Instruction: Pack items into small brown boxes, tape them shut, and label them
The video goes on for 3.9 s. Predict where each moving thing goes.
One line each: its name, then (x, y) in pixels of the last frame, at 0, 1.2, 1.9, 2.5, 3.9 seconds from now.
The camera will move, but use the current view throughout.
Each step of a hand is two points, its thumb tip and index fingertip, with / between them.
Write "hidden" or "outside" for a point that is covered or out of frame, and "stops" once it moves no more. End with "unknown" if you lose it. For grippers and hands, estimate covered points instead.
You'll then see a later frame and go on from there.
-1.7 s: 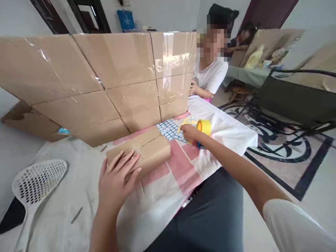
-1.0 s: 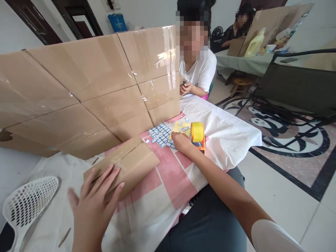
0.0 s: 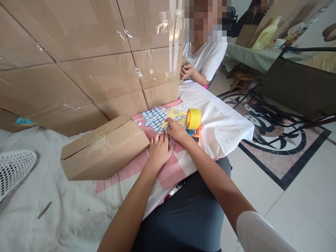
small brown cardboard box: (104, 149) (104, 149) (104, 149) (104, 149) (114, 153)
small white and blue label: hidden hidden (165, 127) (169, 130) (140, 155)
left hand: (171, 144)/(168, 134) (173, 144)/(169, 135) (167, 137)/(161, 128) (130, 141)/(120, 126) (96, 155)/(100, 140)
right hand: (169, 127)/(165, 122) (175, 120)/(171, 116) (166, 125)/(166, 123) (170, 129)/(170, 127) (141, 154)/(141, 155)

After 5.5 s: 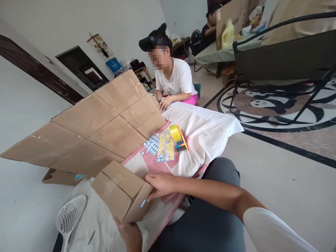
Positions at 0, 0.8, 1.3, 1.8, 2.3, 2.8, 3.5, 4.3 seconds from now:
small brown cardboard box: (123, 190) (185, 104) (185, 111) (172, 110) stops
small brown cardboard box: hidden hidden hidden (44, 181) (46, 177) (30, 188) outside (111, 236)
colorful printed packet: (79, 177) (79, 177) (79, 177) (79, 177) (79, 177) (73, 177) (106, 156) (101, 210)
right hand: (145, 204)/(146, 185) (194, 119)/(198, 110) (186, 126)/(198, 110) unknown

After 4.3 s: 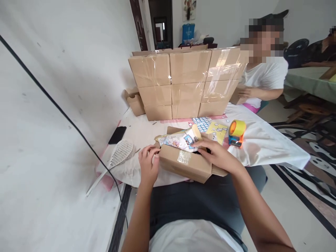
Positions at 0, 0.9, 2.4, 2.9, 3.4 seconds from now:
small brown cardboard box: (186, 158) (186, 155) (183, 158) (185, 157) (177, 149)
colorful printed packet: (180, 139) (184, 155) hidden hidden hidden
left hand: (158, 155)/(160, 150) (167, 165)/(148, 147) unknown
right hand: (199, 149)/(191, 147) (232, 156)/(225, 146) (206, 168)/(207, 155) (207, 167)/(207, 156) (199, 161)/(202, 146)

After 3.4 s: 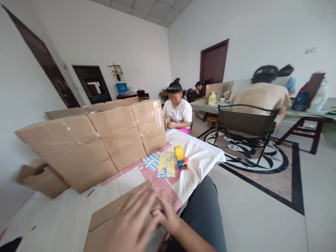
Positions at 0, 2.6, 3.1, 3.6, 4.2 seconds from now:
small brown cardboard box: (122, 218) (119, 197) stops
tape dispenser with yellow roll: (181, 157) (180, 157) (179, 157) (179, 156) (168, 167)
right hand: (150, 216)/(149, 193) (177, 159)/(176, 153) (177, 159)/(176, 154) (176, 157)/(176, 154) (172, 161)/(170, 171)

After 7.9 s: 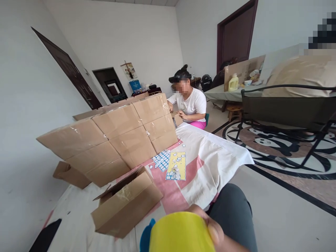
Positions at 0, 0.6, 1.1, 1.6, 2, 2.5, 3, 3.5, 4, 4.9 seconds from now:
tape dispenser with yellow roll: hidden hidden (189, 179) (195, 159) stops
strip of clear tape: hidden (77, 223) (109, 210) (113, 207) (120, 206) (125, 237) (170, 230) (112, 215) (127, 190) (122, 195)
left hand: (186, 245)/(180, 219) (63, 239)/(80, 225) (98, 222)/(103, 205) (110, 219)/(115, 202) (119, 216)/(123, 190) outside/(133, 219) (98, 233)/(102, 222) (117, 199)/(122, 189) (128, 206)/(110, 184) (129, 207)/(107, 185)

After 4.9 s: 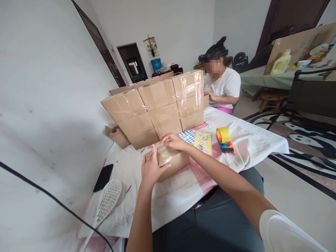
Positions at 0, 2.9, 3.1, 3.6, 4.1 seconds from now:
small brown cardboard box: (169, 158) (167, 158) (167, 159) (165, 161) (163, 161)
small white and blue label: hidden hidden (197, 133) (189, 157) (184, 158)
strip of clear tape: (165, 153) (168, 155) (167, 157) (156, 156) (152, 156)
left hand: (169, 163)/(153, 144) (165, 167)/(171, 159) (164, 169)/(169, 162) (155, 172)/(156, 167) (151, 173)/(150, 166)
right hand: (162, 145)/(162, 146) (197, 131)/(199, 130) (196, 134)/(197, 131) (188, 158)/(187, 153) (184, 157)/(184, 154)

